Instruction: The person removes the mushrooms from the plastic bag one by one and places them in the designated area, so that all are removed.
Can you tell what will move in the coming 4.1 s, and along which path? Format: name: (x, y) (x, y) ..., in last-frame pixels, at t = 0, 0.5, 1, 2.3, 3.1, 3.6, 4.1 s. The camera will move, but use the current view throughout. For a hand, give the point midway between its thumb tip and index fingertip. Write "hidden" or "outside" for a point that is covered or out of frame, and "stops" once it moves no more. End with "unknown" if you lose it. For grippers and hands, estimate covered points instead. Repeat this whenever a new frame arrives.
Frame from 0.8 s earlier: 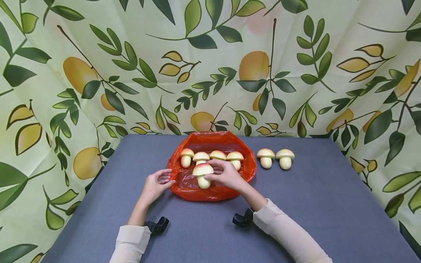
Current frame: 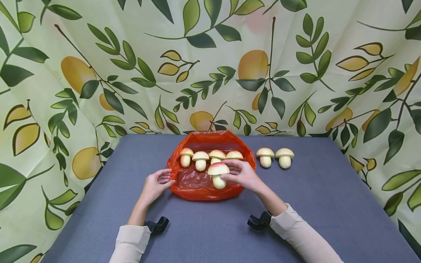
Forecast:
red-capped toy mushroom: (218, 174) (229, 173) (240, 170) (267, 165) (282, 161) (289, 159) (295, 157)
right hand: (223, 171) (234, 170) (245, 167) (272, 162) (288, 158) (295, 156) (303, 154)

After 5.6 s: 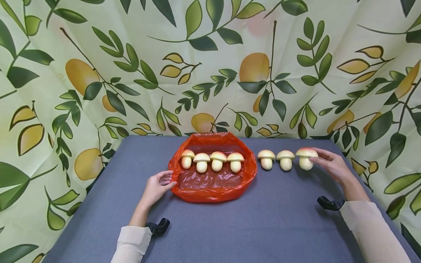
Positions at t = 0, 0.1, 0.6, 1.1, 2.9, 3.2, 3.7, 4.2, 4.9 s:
right hand: (314, 154) (314, 154) (316, 156) (314, 159) (314, 158) (321, 159) (325, 159) (319, 158) (305, 162)

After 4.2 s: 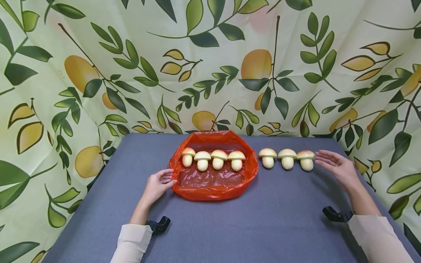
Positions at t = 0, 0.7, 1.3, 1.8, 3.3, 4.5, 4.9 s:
red-capped toy mushroom: (236, 159) (236, 159) (236, 159) (236, 159) (236, 159) (235, 160) (227, 170)
right hand: (322, 157) (308, 161) (293, 167) (282, 170) (246, 164) (237, 157) (233, 165)

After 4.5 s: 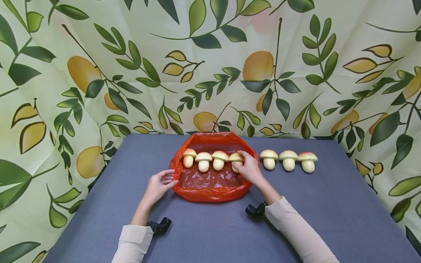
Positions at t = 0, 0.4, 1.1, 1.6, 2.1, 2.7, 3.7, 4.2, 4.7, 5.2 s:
red-capped toy mushroom: (236, 161) (228, 171) (228, 172) (228, 172) (228, 170) (232, 168) (246, 170) (256, 173) (267, 175) (275, 180)
right hand: (238, 158) (235, 166) (232, 168) (233, 169) (234, 167) (238, 164) (251, 167) (261, 169) (275, 173) (281, 177)

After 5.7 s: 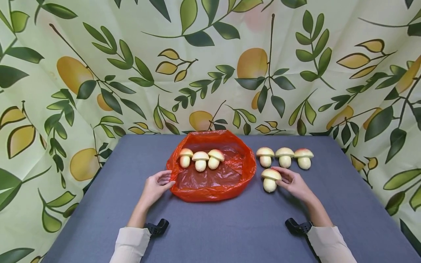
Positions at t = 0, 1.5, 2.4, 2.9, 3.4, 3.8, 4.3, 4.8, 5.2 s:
right hand: (277, 176) (274, 177) (276, 176) (276, 175) (282, 172) (277, 170) (263, 170) (248, 168) (239, 168)

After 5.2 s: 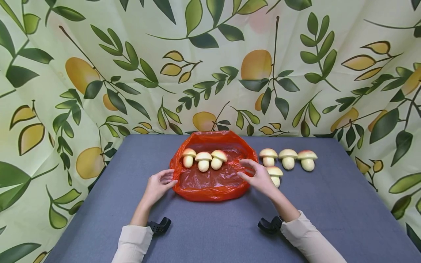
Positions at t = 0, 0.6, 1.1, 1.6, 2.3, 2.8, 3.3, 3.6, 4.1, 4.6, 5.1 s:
red-capped toy mushroom: (218, 159) (218, 159) (218, 159) (218, 158) (219, 159) (219, 159) (220, 158) (220, 157) (220, 159) (223, 161) (231, 164)
right hand: (242, 169) (229, 165) (225, 161) (222, 159) (221, 160) (222, 160) (223, 160) (223, 160) (223, 161) (226, 163) (234, 167)

